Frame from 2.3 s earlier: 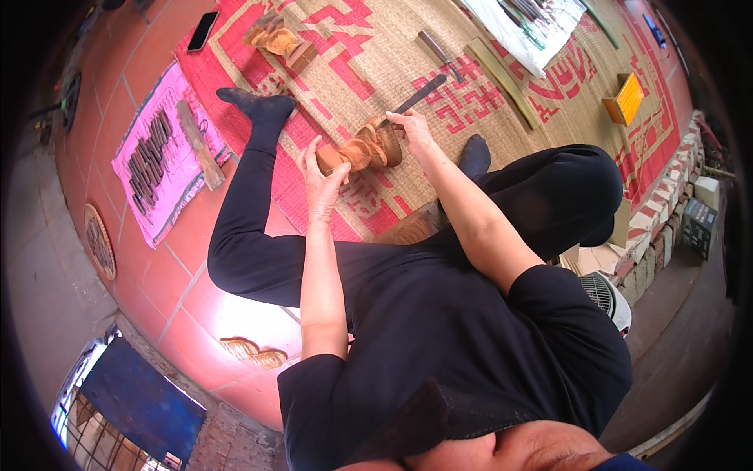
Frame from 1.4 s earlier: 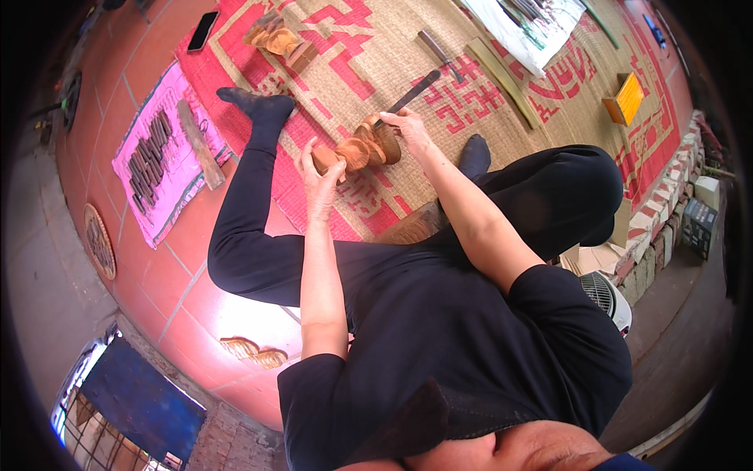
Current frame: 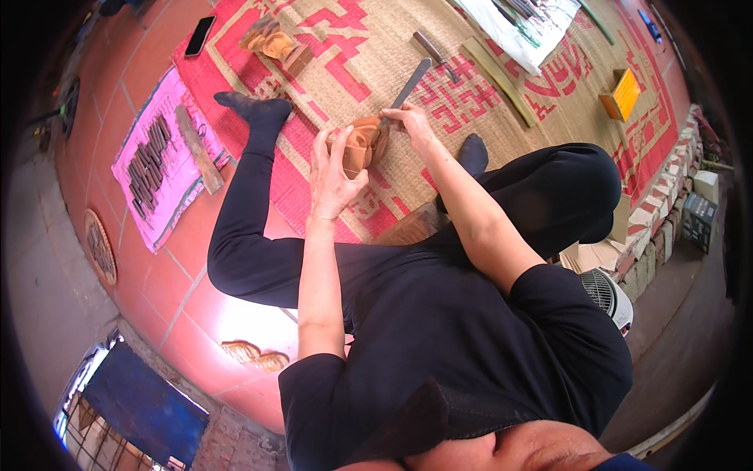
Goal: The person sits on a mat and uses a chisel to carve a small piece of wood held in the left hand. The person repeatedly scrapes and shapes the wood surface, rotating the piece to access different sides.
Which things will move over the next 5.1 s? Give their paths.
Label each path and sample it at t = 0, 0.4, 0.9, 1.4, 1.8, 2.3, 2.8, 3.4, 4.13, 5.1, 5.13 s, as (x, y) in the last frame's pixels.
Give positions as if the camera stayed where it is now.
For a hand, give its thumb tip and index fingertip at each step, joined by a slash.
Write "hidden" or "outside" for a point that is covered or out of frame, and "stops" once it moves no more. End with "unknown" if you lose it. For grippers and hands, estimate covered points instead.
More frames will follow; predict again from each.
left hand: (361, 173)/(347, 130) (361, 162)/(332, 133) (352, 172)/(318, 137) (351, 170)/(322, 134) (351, 168)/(325, 132) (353, 167)/(328, 130) (354, 167)/(328, 131) (353, 167)/(327, 131) (354, 168)/(329, 132) (352, 179)/(328, 141) (352, 180)/(327, 140)
right hand: (382, 110)/(389, 114) (384, 107)/(389, 110) (371, 122)/(374, 121) (369, 124)/(374, 125) (369, 123)/(371, 123) (371, 117)/(373, 117) (371, 116)/(373, 117) (370, 119)/(372, 118) (370, 117)/(372, 116) (368, 117)/(368, 116) (366, 119)/(366, 118)

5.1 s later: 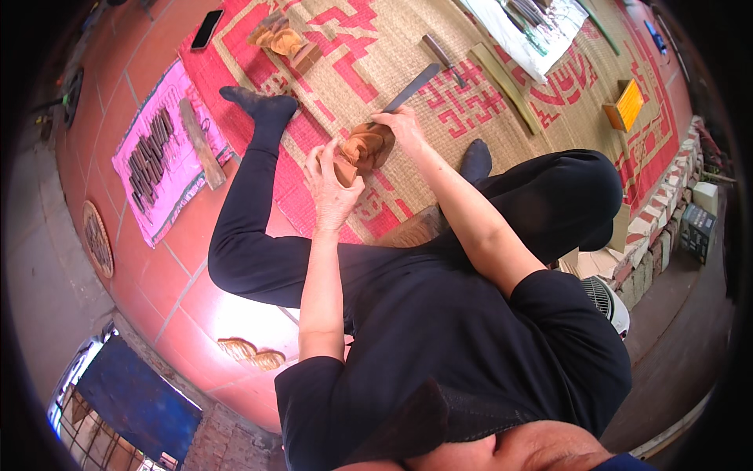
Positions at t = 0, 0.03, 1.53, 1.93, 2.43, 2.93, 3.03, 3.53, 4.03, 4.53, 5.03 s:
carved wooden figurine: (362, 151) (362, 151) (375, 162) (378, 163) (375, 160) (371, 159) (371, 159) (371, 157) (367, 158) stops
flat steel chisel: (405, 95) (401, 97) (388, 98) (388, 101) (401, 98) (393, 98) (397, 99) (403, 98) (398, 99) (398, 101) (403, 96)
left hand: (357, 180)/(334, 140) (357, 180)/(334, 140) (367, 198)/(357, 158) (369, 201)/(362, 162) (367, 200)/(355, 159) (365, 198)/(346, 156) (365, 198)/(346, 156) (365, 197)/(344, 155) (364, 195)/(339, 154) unknown

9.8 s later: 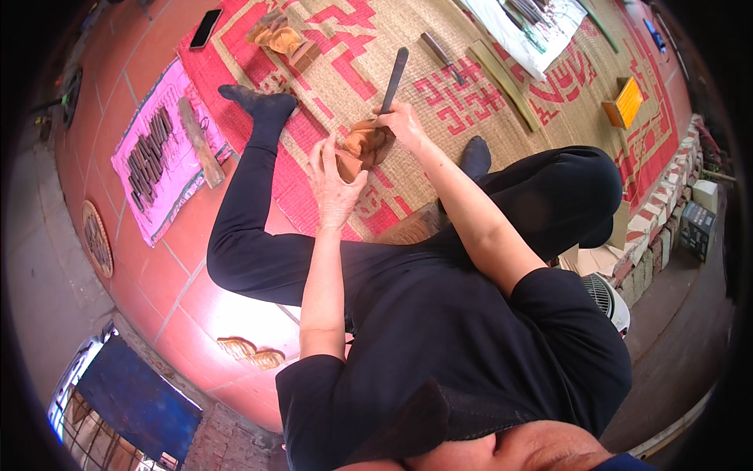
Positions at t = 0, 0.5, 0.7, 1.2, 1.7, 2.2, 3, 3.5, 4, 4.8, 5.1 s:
carved wooden figurine: (362, 147) (364, 147) (361, 147) (360, 148) (360, 146) (360, 145) (359, 145) (359, 144) (356, 139) (356, 129) (358, 128)
flat steel chisel: (392, 87) (397, 86) (398, 90) (393, 89) (397, 88) (406, 86) (404, 92) (411, 90) (416, 98) (366, 99) (360, 112)
left hand: (365, 176)/(333, 134) (364, 176)/(335, 134) (364, 175)/(332, 135) (364, 174)/(332, 134) (362, 174)/(329, 134) (361, 172)/(328, 132) (360, 171)/(327, 132) (360, 170)/(325, 132) (353, 153)/(314, 120) (362, 108)/(323, 84) (365, 111)/(329, 83)
right hand: (374, 118)/(375, 113) (376, 117)/(377, 112) (374, 119)/(374, 113) (372, 119)/(373, 115) (375, 117)/(375, 112) (378, 113)/(380, 109) (378, 113)/(379, 110) (381, 112)/(381, 109) (389, 114)/(394, 113) (371, 133)/(364, 113) (374, 144)/(370, 129)

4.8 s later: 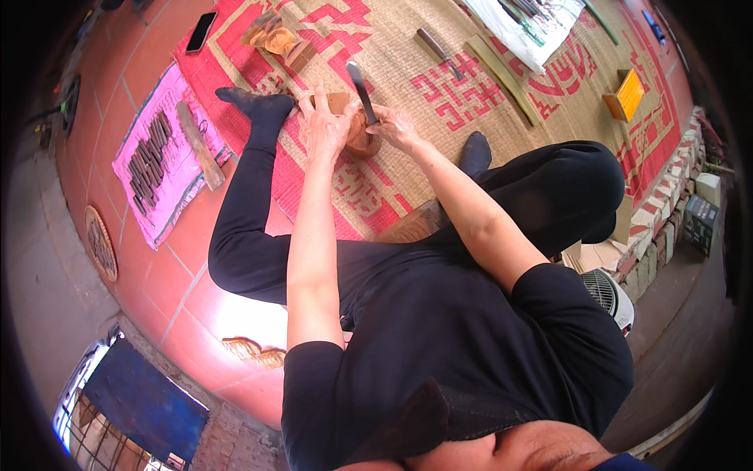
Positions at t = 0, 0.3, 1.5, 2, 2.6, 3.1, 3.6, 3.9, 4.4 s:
carved wooden figurine: (354, 127) (356, 126) (338, 125) (335, 125) (339, 121) (347, 133) (350, 134) (363, 123) (343, 136)
flat steel chisel: (364, 97) (358, 110) (342, 123) (386, 88) (394, 96) (390, 80) (391, 78) (401, 72) (408, 78)
left hand: (359, 106)/(319, 83) (362, 109)/(325, 82) (323, 108)/(289, 96) (308, 110)/(278, 104) (339, 146)/(295, 110) (314, 134)/(309, 140) (309, 135)/(302, 132) (361, 135)/(322, 109) (320, 139)/(304, 131)
right hand: (370, 131)/(362, 111) (373, 141)/(369, 127) (366, 146)/(361, 133) (379, 112)/(377, 109) (379, 117)/(379, 115) (379, 103)/(378, 99) (380, 102)/(377, 99) (385, 96)/(383, 91) (385, 101)/(390, 100)

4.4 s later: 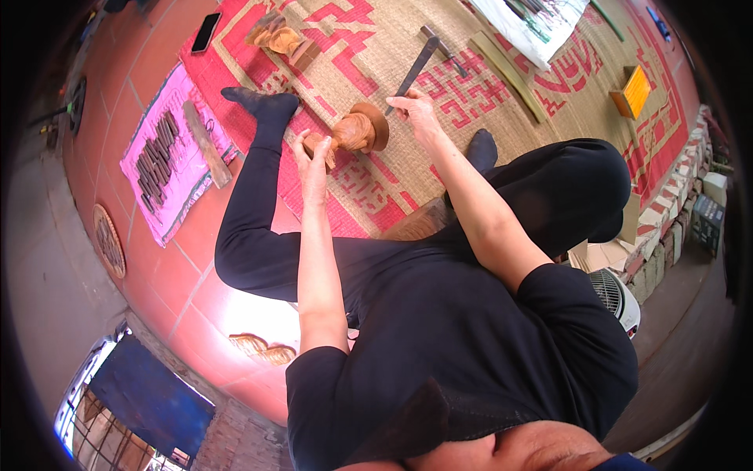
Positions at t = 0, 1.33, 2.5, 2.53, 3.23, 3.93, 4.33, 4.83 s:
flat steel chisel: (412, 75) (382, 107) (372, 110) (378, 107) (369, 109) (364, 107) (365, 104) (376, 96)
left hand: (324, 138)/(309, 130) (314, 137)/(304, 131) (323, 145)/(309, 131) (324, 145)/(309, 131) (324, 147)/(310, 132) (325, 146)/(310, 131) (331, 150)/(314, 132) (336, 153)/(317, 131)
right hand: (389, 99)/(394, 98) (353, 125)/(358, 112) (347, 127)/(349, 119) (349, 125)/(351, 118) (344, 130)/(347, 119) (342, 132)/(347, 121) (343, 128)/(348, 120) (352, 121)/(354, 119)

